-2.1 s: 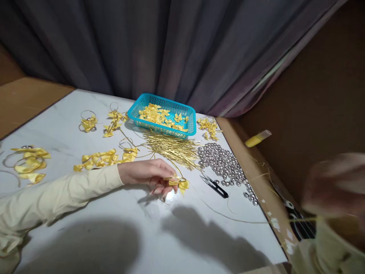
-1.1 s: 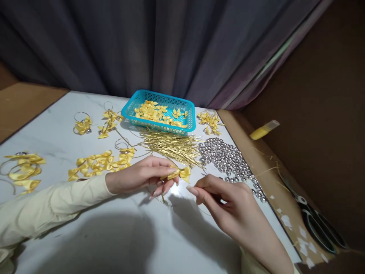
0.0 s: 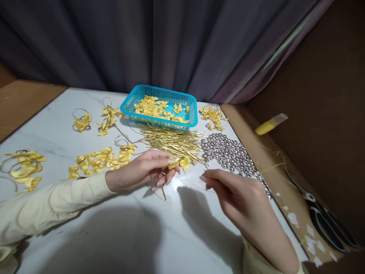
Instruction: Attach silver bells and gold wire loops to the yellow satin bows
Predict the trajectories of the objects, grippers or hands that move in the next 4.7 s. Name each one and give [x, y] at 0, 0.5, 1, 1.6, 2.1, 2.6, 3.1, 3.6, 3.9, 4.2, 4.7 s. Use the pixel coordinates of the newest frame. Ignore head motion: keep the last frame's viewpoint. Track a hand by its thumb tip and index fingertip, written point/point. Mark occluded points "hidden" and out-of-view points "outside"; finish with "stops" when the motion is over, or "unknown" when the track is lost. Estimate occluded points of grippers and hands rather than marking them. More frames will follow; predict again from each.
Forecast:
sewing needle with yellow thread: [200, 177] [194, 172] [193, 171] [189, 167] [188, 169] [186, 170] [186, 170] [187, 171] [188, 171] [189, 173] [189, 176]
left hand: [176, 160]/[177, 172] [175, 159]/[178, 174] [175, 158]/[176, 174] [173, 155]/[177, 170] [176, 160]/[175, 175] [175, 160]/[172, 177] [175, 163]/[173, 176] [175, 163]/[172, 177] [176, 165]/[173, 178] [177, 166]/[172, 181] [176, 167]/[175, 183]
right hand: [213, 179]/[205, 186] [207, 179]/[202, 182] [203, 178]/[199, 182] [198, 172]/[195, 174] [198, 174]/[196, 178] [195, 176]/[193, 181] [190, 175]/[190, 181] [192, 172]/[194, 179] [193, 173]/[195, 181] [193, 174]/[194, 181] [194, 178]/[195, 185]

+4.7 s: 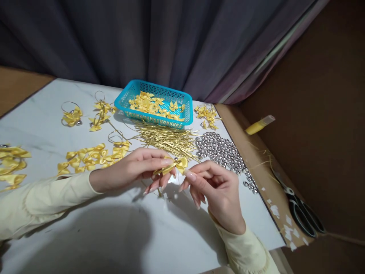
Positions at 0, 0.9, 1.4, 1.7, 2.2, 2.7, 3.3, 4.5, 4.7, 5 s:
yellow satin bow with silver bell and gold loop: [176, 164] [175, 163] [176, 164] [176, 165] [176, 166] [176, 169] [175, 176] [175, 177] [176, 175] [175, 173]
sewing needle with yellow thread: [184, 171] [184, 170] [184, 171] [184, 172] [184, 173] [184, 176] [183, 183] [180, 184] hidden hidden
left hand: [172, 162]/[171, 178] [171, 160]/[171, 175] [171, 161]/[170, 176] [172, 161]/[172, 177] [173, 162]/[173, 177] [172, 164]/[171, 181] [176, 171]/[169, 188] [176, 169]/[167, 188] [177, 167]/[167, 186] [178, 167]/[163, 183]
right hand: [188, 173]/[190, 180] [189, 173]/[189, 180] [188, 175]/[189, 181] [188, 175]/[189, 181] [188, 175]/[189, 181] [188, 176]/[189, 183] [186, 185]/[188, 192] [180, 181]/[183, 188] [182, 177]/[186, 185] [182, 175]/[186, 181]

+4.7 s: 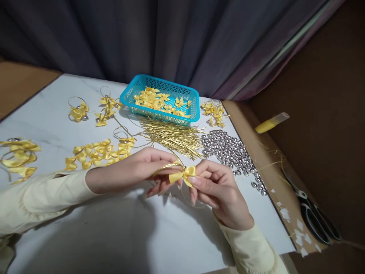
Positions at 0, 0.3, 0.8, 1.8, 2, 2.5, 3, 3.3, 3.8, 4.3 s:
left hand: [185, 166]/[173, 186] [186, 167]/[170, 183] [181, 168]/[170, 182] [180, 167]/[168, 182] [174, 171]/[169, 183] [174, 171]/[165, 183] [173, 168]/[164, 180] [174, 171]/[165, 180] [176, 174]/[165, 181] [169, 178]/[156, 186]
right hand: [190, 177]/[194, 185] [189, 175]/[194, 181] [189, 174]/[193, 182] [189, 174]/[193, 182] [183, 177]/[184, 174] [196, 167]/[193, 163] [185, 179]/[183, 186] [187, 178]/[186, 186] [187, 176]/[184, 186] [196, 173]/[189, 166]

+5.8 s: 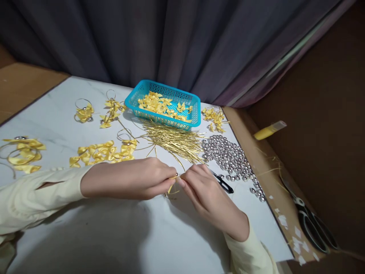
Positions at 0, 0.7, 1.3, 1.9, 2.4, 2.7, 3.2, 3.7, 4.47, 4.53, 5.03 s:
yellow satin bow with silver bell and gold loop: [174, 182] [177, 179] [178, 189] [179, 189] [180, 182] [180, 172] [181, 179] [179, 189] [177, 181] stops
sewing needle with yellow thread: hidden hidden hidden hidden [197, 183] [201, 202] [193, 194] [186, 187] [206, 187] [213, 185] hidden
left hand: [171, 180]/[158, 188] [174, 179]/[161, 188] [174, 186]/[158, 195] [177, 184]/[161, 195] [180, 177]/[160, 187] [178, 170]/[163, 182] [175, 182]/[166, 190] [170, 186]/[161, 197] [167, 182]/[158, 187] stops
right hand: [181, 181]/[185, 194] [198, 172]/[189, 164] [190, 191]/[183, 166] [184, 198]/[183, 189] [196, 193]/[199, 190] [208, 213]/[202, 209] [191, 196]/[201, 200] [190, 190]/[196, 205] [221, 191]/[225, 208] [226, 190]/[230, 207] unknown

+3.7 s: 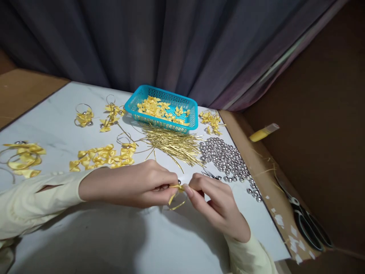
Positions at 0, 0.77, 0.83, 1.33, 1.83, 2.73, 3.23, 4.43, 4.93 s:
yellow satin bow with silver bell and gold loop: [178, 190] [176, 183] [176, 182] [176, 183] [178, 180] [179, 181] [177, 182] [173, 182] [171, 176]
sewing needle with yellow thread: [185, 188] [204, 187] [209, 185] hidden hidden [191, 192] [191, 187] [182, 193] [261, 190]
left hand: [170, 187]/[161, 198] [167, 183]/[158, 189] [167, 182]/[159, 187] [168, 182]/[159, 187] [176, 178]/[163, 185] [175, 172]/[168, 177] [175, 175]/[168, 180] [165, 181]/[148, 187] [163, 175]/[147, 182]
right hand: [188, 190]/[195, 205] [217, 190]/[221, 207] [222, 189]/[226, 206] unknown

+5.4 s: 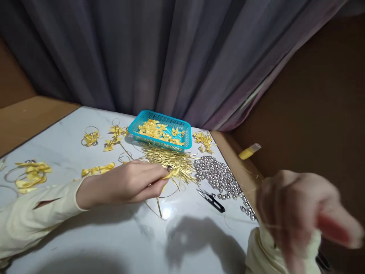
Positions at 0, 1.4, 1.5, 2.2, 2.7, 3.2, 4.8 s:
sewing needle with yellow thread: hidden [180, 184] [179, 185] [177, 183] [189, 185] [206, 197] hidden
left hand: [162, 179]/[159, 189] [150, 182]/[163, 194] [150, 184]/[162, 196] [152, 187]/[161, 196] [159, 176]/[160, 182] [162, 173]/[156, 184] [156, 178]/[146, 187]

